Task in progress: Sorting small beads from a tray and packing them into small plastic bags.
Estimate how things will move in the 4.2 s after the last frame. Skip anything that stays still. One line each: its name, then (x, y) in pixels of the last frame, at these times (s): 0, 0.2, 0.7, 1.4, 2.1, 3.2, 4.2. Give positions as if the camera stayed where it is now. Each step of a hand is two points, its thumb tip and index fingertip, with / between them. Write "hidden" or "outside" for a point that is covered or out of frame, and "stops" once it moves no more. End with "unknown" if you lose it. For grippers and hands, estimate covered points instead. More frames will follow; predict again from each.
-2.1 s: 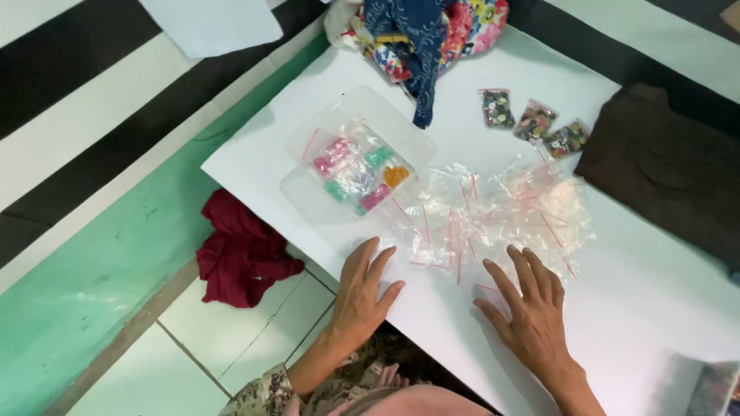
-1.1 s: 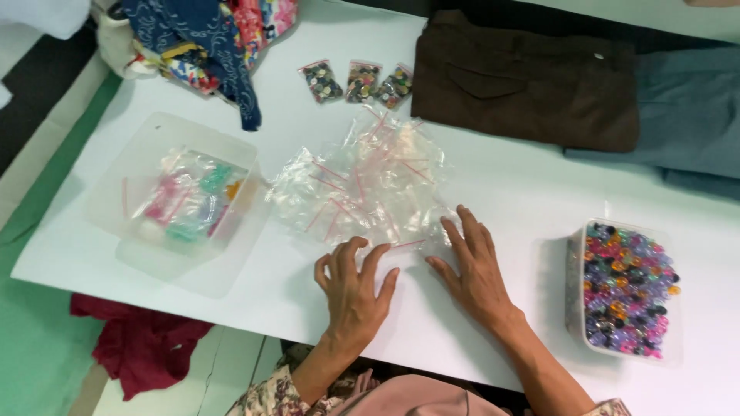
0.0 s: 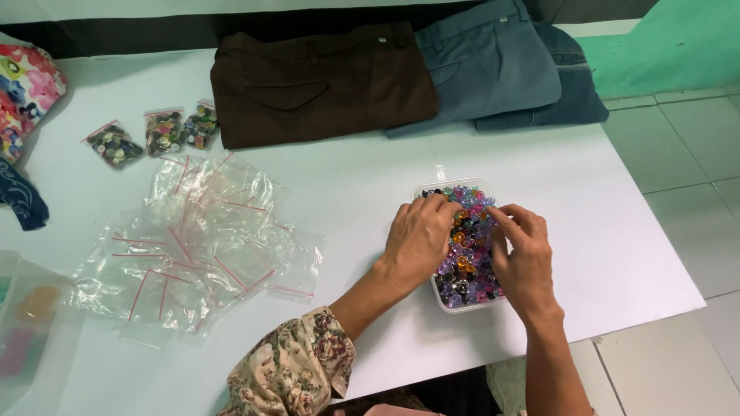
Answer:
black bead: hidden hidden hidden hidden hidden (412, 225) (333, 244)
left hand: (447, 219)/(458, 208) (445, 220)/(451, 211) (445, 235)/(451, 228) (451, 241)/(451, 229) (449, 244)/(448, 236) (413, 234)/(411, 221) (334, 248)/(331, 241)
right hand: (500, 229)/(489, 210) (486, 245)/(472, 229) (489, 253)/(478, 237) (469, 241)/(466, 230) (471, 237)/(471, 224) (451, 229)/(449, 219) (352, 243)/(350, 235)

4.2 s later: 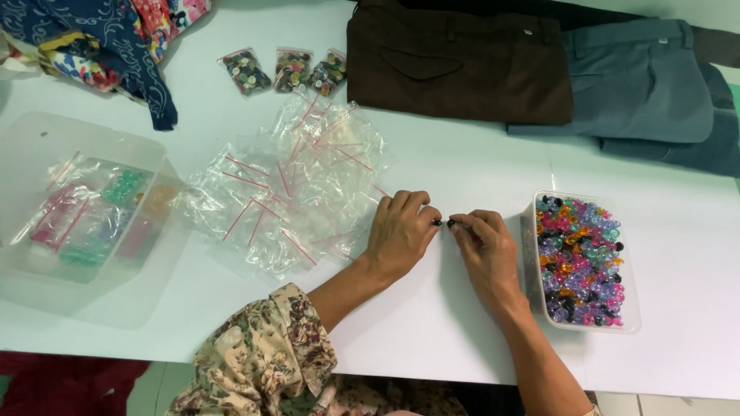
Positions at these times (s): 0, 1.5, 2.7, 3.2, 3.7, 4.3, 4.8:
black bead: hidden hidden (491, 256) (427, 245) (430, 242) stops
black bead: hidden hidden (526, 276) (449, 254) (439, 243) stops
left hand: (433, 226)/(434, 218) (542, 265)/(540, 267) (497, 266)/(492, 257) (430, 251)/(427, 242) (429, 245)/(428, 238) (433, 236)/(432, 224) (429, 208)/(427, 204)
right hand: (457, 226)/(455, 218) (549, 295)/(557, 279) (528, 281)/(537, 271) (452, 257)/(451, 250) (442, 248)/(443, 238) (448, 249)/(449, 235) (459, 275)/(454, 264)

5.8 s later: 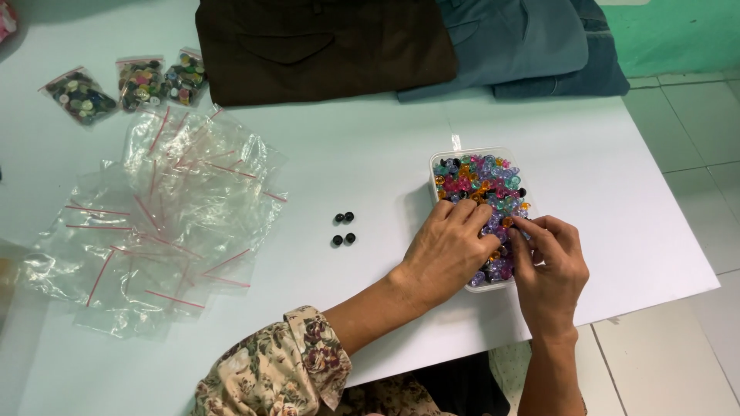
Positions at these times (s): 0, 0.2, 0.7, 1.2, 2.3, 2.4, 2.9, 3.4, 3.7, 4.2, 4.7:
black bead: hidden hidden hidden hidden hidden (348, 275) (344, 266) (338, 266) stops
left hand: (487, 237)/(480, 243) (486, 238)/(478, 246) (481, 236)/(479, 242) (469, 235)/(469, 241) (342, 270)/(341, 274) (343, 269)/(342, 273) (341, 254)/(339, 262) (403, 264)/(396, 263) (457, 273)/(454, 275) (476, 261)/(477, 263) (479, 261)/(470, 259)
right hand: (515, 229)/(518, 216) (514, 228)/(518, 219) (510, 225)/(518, 220) (512, 229)/(521, 223) (366, 269)/(361, 262) (362, 266)/(357, 260) (361, 269)/(357, 257) (409, 303)/(402, 294) (494, 292)/(496, 279) (496, 274)/(496, 262) (486, 272)/(490, 258)

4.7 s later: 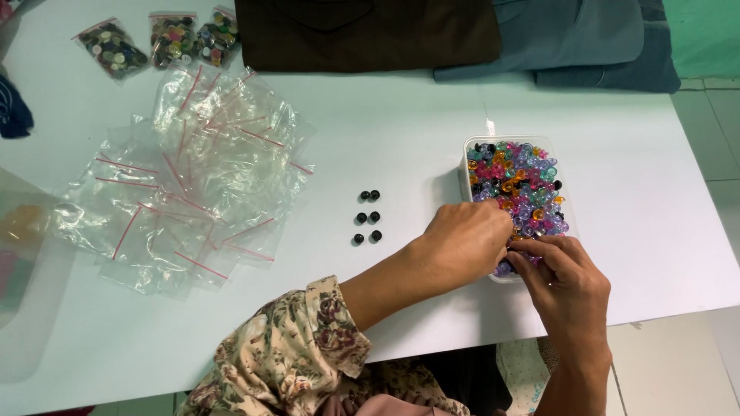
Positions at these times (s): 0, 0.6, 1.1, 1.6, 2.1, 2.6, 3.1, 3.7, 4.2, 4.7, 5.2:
black bead: hidden hidden (373, 271) (361, 265) (353, 259) stops
black bead: hidden hidden (421, 279) (373, 265) stops
black bead: hidden hidden hidden hidden hidden hidden hidden hidden (546, 256) (545, 261) (399, 286)
left hand: (505, 246)/(495, 243) (491, 251)/(481, 258) (368, 261)/(366, 268) (361, 258)/(359, 260) (360, 246)/(359, 252) (485, 264)/(478, 260) (505, 264)/(511, 259) (492, 259)/(505, 263) (493, 256)/(494, 264) (502, 252)/(477, 257) (373, 274)/(360, 276)
right hand: (512, 257)/(518, 244) (516, 257)/(525, 245) (427, 287)/(428, 273) (380, 272)/(379, 259) (384, 276)/(379, 263) (515, 283)/(518, 266) (539, 268)/(543, 253) (538, 262)/(539, 255) (547, 257)/(546, 253) (552, 261)/(553, 254) (408, 284)/(406, 276)

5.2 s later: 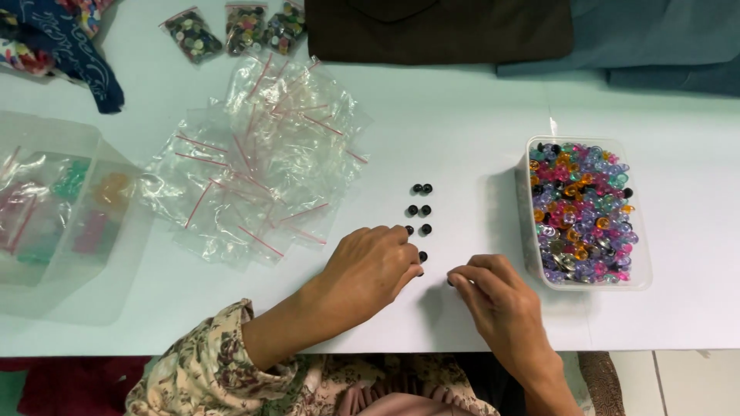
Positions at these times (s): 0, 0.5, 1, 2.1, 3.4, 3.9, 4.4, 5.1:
small clear zip bag: hidden hidden hidden (304, 234) (398, 191) (388, 202) (385, 192) (390, 198)
black bead: (420, 274) (398, 277) (391, 284) stops
black bead: (451, 281) (414, 279) (410, 284) hidden (409, 282) stops
left hand: (420, 267)/(406, 268) (399, 271)/(390, 271) (396, 275)/(392, 269) (293, 266)/(284, 238) (391, 185)/(382, 195) (402, 235)/(415, 182) (397, 223)/(404, 168) (404, 226)/(406, 171)
right hand: (456, 281)/(454, 273) (420, 281)/(418, 271) (418, 280)/(412, 267) (329, 241)/(325, 231) (400, 210)/(404, 193) (407, 219)/(405, 213) (446, 179)/(440, 164) (433, 191)/(431, 177)

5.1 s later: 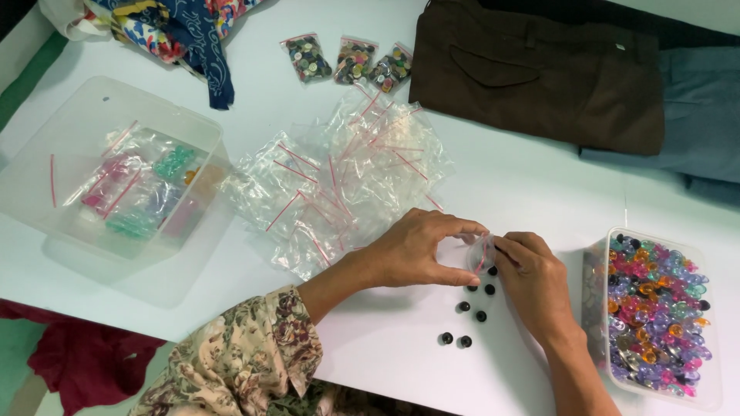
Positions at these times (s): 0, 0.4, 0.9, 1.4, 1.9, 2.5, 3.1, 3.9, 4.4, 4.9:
black bead: (491, 243) (494, 241) (480, 253) hidden hidden hidden hidden hidden hidden hidden
black bead: (472, 288) (472, 288) (472, 288) (472, 288) (472, 288) (472, 288) (472, 288) (497, 258) hidden hidden
black bead: (490, 289) (490, 289) (490, 289) (490, 289) (490, 289) (490, 289) (485, 289) (504, 261) hidden hidden
right hand: (496, 253)/(497, 239) (497, 247)/(498, 235) (491, 260)/(494, 243) (487, 271)/(484, 254) (485, 274)/(479, 266) (487, 268)/(490, 249) (476, 294)/(474, 272) (498, 266)/(497, 252) (488, 268)/(489, 252) (480, 318)/(469, 293)

